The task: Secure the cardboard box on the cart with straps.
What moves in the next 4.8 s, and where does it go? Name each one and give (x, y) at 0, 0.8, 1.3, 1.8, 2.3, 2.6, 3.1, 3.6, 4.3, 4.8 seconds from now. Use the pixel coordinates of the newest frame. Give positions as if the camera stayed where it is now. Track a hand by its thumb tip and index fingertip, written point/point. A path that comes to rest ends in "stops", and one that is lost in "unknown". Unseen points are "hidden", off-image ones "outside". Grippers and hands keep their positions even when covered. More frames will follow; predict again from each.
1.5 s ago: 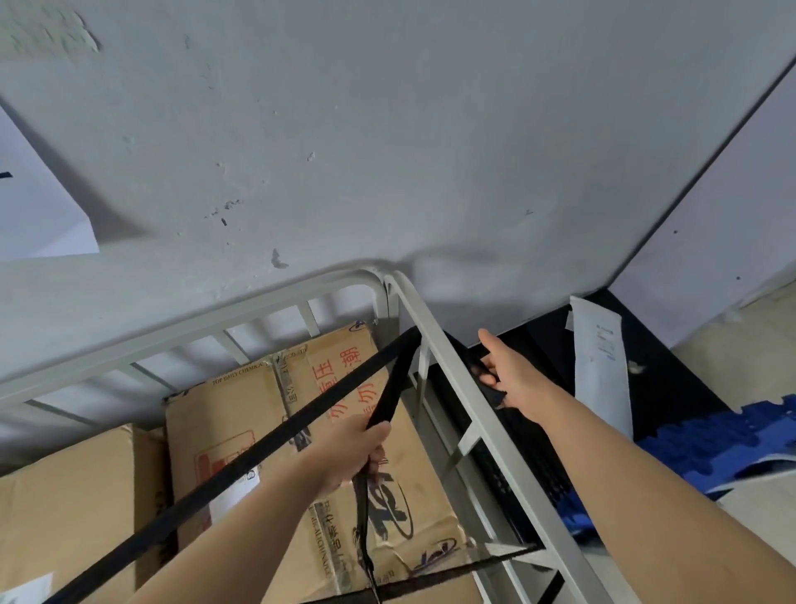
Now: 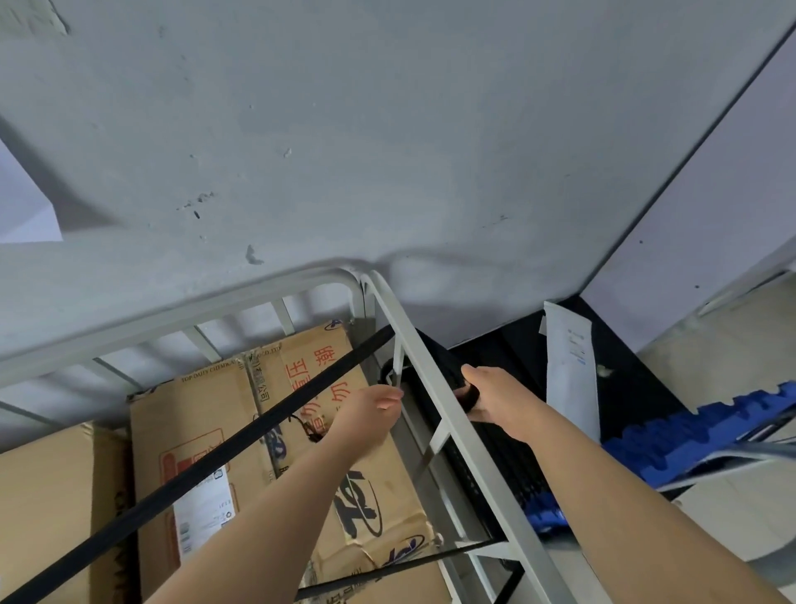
black elastic strap with metal hook: (391, 377) (410, 447) (290, 483) outside outside outside outside outside outside outside
left hand: (396, 403)/(403, 388) (404, 465)/(375, 495) (244, 548)/outside outside unknown
right hand: (460, 372)/(454, 389) (453, 374)/(453, 394) (455, 416)/(448, 433) (266, 553)/(260, 568) outside outside outside outside outside outside

